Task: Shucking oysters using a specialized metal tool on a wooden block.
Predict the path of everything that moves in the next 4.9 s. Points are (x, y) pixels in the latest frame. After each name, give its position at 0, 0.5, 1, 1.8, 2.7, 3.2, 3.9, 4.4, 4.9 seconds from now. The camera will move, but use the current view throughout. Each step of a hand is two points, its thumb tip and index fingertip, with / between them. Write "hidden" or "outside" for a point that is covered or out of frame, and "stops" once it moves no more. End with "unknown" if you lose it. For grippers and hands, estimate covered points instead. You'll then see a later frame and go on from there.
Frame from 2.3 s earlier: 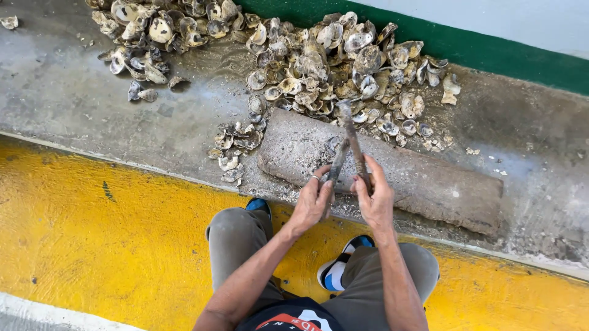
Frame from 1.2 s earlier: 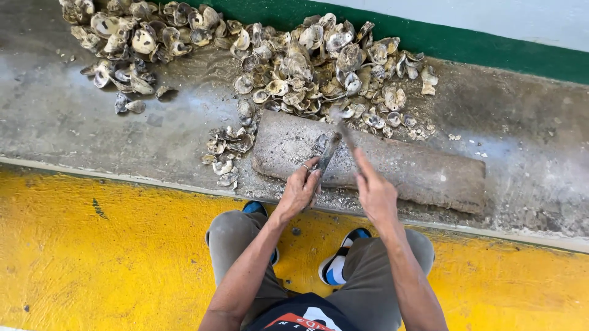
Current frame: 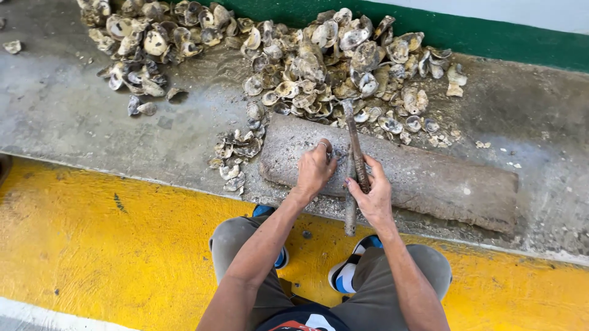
metal hammer: (355, 147) (359, 142) (359, 142) (360, 140) (356, 141) (365, 139) (349, 137) (338, 139) (347, 146)
gray metal punch rod: (351, 193) (352, 192) (351, 190) (351, 190) (351, 191) (355, 188) (343, 183) (335, 186) (321, 165)
blue-gray oyster shell: (255, 110) (255, 110) (255, 110) hidden (252, 102) (327, 148) (329, 152) (335, 156) (335, 156)
left hand: (334, 157)/(327, 150) (328, 152)/(325, 147) (313, 155)/(307, 158) (259, 106)/(260, 98) (243, 94)/(246, 93) (319, 138)/(321, 138) (319, 147)/(325, 141) (329, 167)/(327, 154) (314, 178)/(312, 162)
right hand: (349, 181)/(362, 156) (350, 180)/(365, 156) (350, 177)/(363, 155) (350, 175)/(364, 154) (347, 176)/(362, 153) (354, 173)/(369, 151) (342, 172)/(353, 147) (332, 174)/(346, 150) (354, 182)/(360, 156)

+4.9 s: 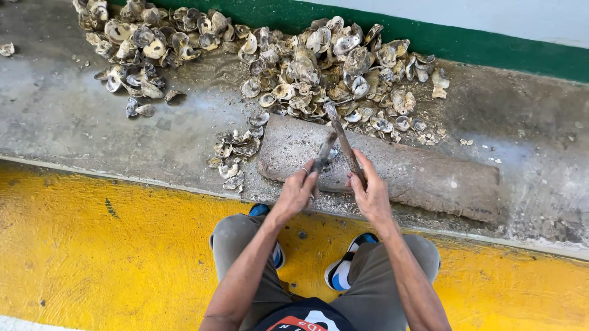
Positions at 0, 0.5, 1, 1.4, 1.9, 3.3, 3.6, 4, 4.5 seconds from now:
metal hammer: (344, 143) (351, 153) (372, 134) (371, 132) (379, 124) (348, 138) (356, 127) (375, 128) (356, 135)
gray metal punch rod: (319, 162) (317, 160) (319, 158) (319, 157) (318, 158) (343, 189) (343, 181) (354, 179) (347, 186)
left hand: (313, 173)/(310, 160) (312, 167)/(312, 155) (312, 165)/(311, 155) (312, 165)/(312, 155) (310, 165)/(309, 157) (325, 163)/(324, 155) (331, 152)/(324, 145) (322, 144)/(319, 136) (209, 65)/(178, 51)
right hand: (351, 176)/(356, 151) (360, 186)/(365, 160) (373, 175)/(383, 151) (377, 172)/(387, 147) (382, 172)/(396, 146) (340, 169)/(353, 157) (344, 163)/(354, 153) (358, 161)/(371, 149) (348, 166)/(359, 156)

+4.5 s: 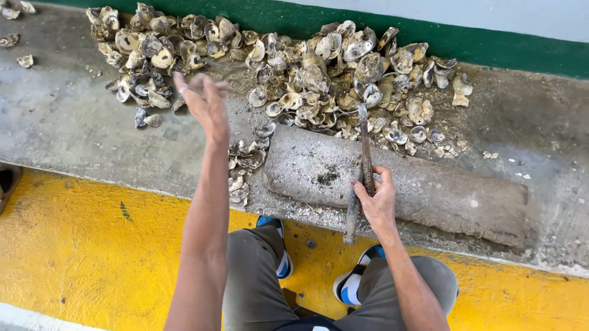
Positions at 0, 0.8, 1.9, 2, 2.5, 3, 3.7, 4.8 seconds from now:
metal hammer: (365, 149) (388, 142) (396, 141) (395, 142) (386, 144) (377, 146) (353, 156) (349, 155)
gray metal punch rod: (353, 204) (364, 198) (320, 177) (321, 177) (319, 174) stops
small pearly oval oyster shell: (265, 130) (333, 145) (346, 170) stops
left hand: (206, 77)/(175, 64) (326, 143)/(325, 141) (311, 190)/(314, 178) (312, 189)/(314, 177) (310, 185)/(312, 174) (311, 184)/(313, 173) (317, 181)/(320, 169) (315, 177)/(317, 169)
right hand: (355, 182)/(368, 171) (369, 178)/(385, 166) (384, 176)/(389, 169) (382, 178)/(387, 171) (376, 180)/(380, 172) (370, 182)/(375, 173) (366, 189)/(366, 167) (362, 191)/(359, 166)

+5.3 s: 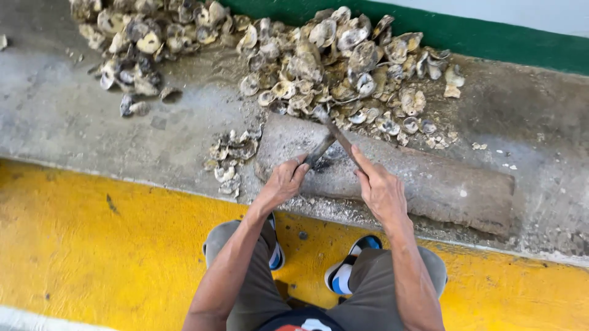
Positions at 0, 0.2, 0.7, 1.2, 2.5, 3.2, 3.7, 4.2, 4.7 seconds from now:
metal hammer: (341, 141) (353, 136) (339, 144) (379, 134) (358, 134) (350, 138) (347, 138) (372, 130) (390, 128)
gray metal punch rod: (313, 157) (313, 159) (320, 157) (358, 179) (351, 181) (346, 181) (346, 182) (360, 177) (370, 178)
small pearly oval oyster shell: (332, 154) (332, 154) (332, 154) (332, 154) (181, 47) hidden hidden hidden hidden
round cream-rimmed oyster shell: (266, 97) (266, 97) (266, 97) (266, 97) (266, 97) (266, 95) (265, 95) (281, 102) (331, 146)
left hand: (307, 165)/(309, 157) (305, 166)/(308, 164) (318, 170)/(320, 163) (350, 189)/(345, 165) (174, 57)/(143, 47) (261, 100)/(261, 88) (257, 101)/(258, 97) (269, 98)/(271, 97) (301, 115)/(300, 114)
right hand: (357, 173)/(355, 149) (362, 172)/(370, 149) (344, 170)/(348, 158) (360, 168)/(371, 156) (348, 170)/(361, 155) (343, 173)/(354, 157) (342, 173)/(354, 157) (359, 167)/(365, 157) (374, 160)/(380, 152)

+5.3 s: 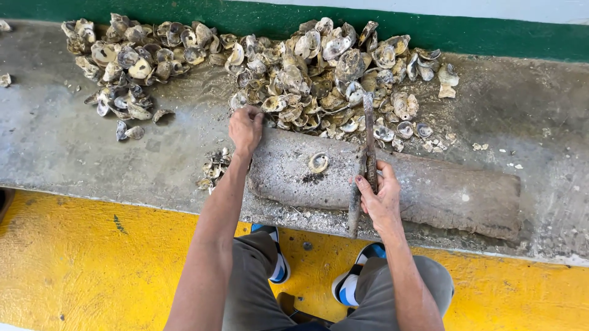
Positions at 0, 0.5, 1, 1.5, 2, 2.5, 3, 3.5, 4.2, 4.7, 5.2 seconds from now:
metal hammer: (370, 140) (365, 144) (371, 146) (360, 148) (356, 151) (357, 151) (359, 156) (359, 155) (368, 145) (358, 155) (347, 153)
gray metal punch rod: (356, 193) (355, 194) (361, 196) (357, 196) (352, 199) (344, 191) (331, 176) (328, 177) (325, 177) (349, 202) (350, 203)
small dark oyster shell: (260, 117) (306, 150) (337, 157) (336, 160) (334, 162) (334, 162) (334, 162) (334, 162) (334, 162) (334, 162) (339, 160)
left hand: (258, 115)/(259, 114) (297, 144)/(296, 143) (332, 154)/(330, 152) (331, 155)/(328, 152) (327, 173)/(319, 149) (344, 212)/(336, 190) (321, 194)/(322, 174) (318, 190)/(320, 170) (316, 188)/(319, 170) (349, 212)/(340, 186) (336, 159)/(331, 152)
right hand: (357, 176)/(366, 166) (355, 179)/(363, 167) (359, 182)/(369, 170) (353, 183)/(363, 169) (348, 183)/(358, 172) (351, 181)/(358, 171) (369, 192)/(375, 165) (373, 193)/(372, 168) (376, 188)/(384, 164) (347, 189)/(366, 172) (347, 190)/(362, 170)

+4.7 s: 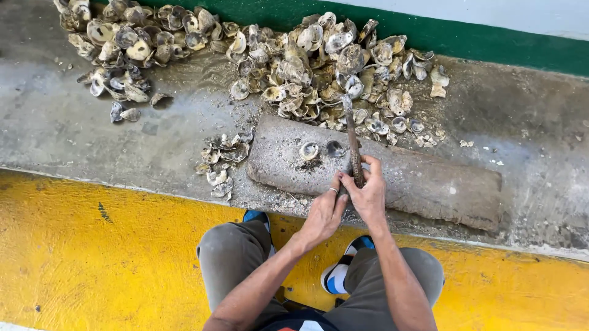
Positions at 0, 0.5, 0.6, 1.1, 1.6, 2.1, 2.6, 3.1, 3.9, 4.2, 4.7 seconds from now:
metal hammer: (353, 143) (344, 140) (349, 140) (359, 138) (356, 139) (358, 139) (365, 135) (346, 137) (342, 148) (360, 139) (366, 133)
gray metal punch rod: (343, 187) (344, 187) (346, 189) (353, 188) (351, 188) (353, 188) (354, 184) (342, 186) (313, 169) (313, 163) (313, 162)
round cream-rimmed oyster shell: (309, 151) (309, 151) (309, 151) (309, 151) (309, 151) (315, 148) (330, 157) stops
small dark oyster shell: (335, 149) (335, 147) (336, 147) (310, 168) (264, 122) hidden hidden hidden hidden hidden hidden
left hand: (344, 196)/(335, 171) (331, 148)/(326, 142) (330, 148)/(327, 145) (302, 163)/(301, 166) (273, 124)/(275, 120) (319, 149)/(318, 146) (324, 160)/(322, 150) (332, 195)/(333, 187) (305, 177)/(308, 163) (300, 174)/(306, 161) (301, 171)/(307, 160)
right hand: (342, 174)/(360, 159) (342, 175)/(357, 157) (344, 175)/(359, 156) (352, 174)/(367, 157) (349, 174)/(365, 155) (352, 174)/(366, 155) (353, 171)/(366, 153) (339, 173)/(352, 154) (356, 179)/(359, 155) (368, 177)/(376, 158) (376, 172)/(382, 153)

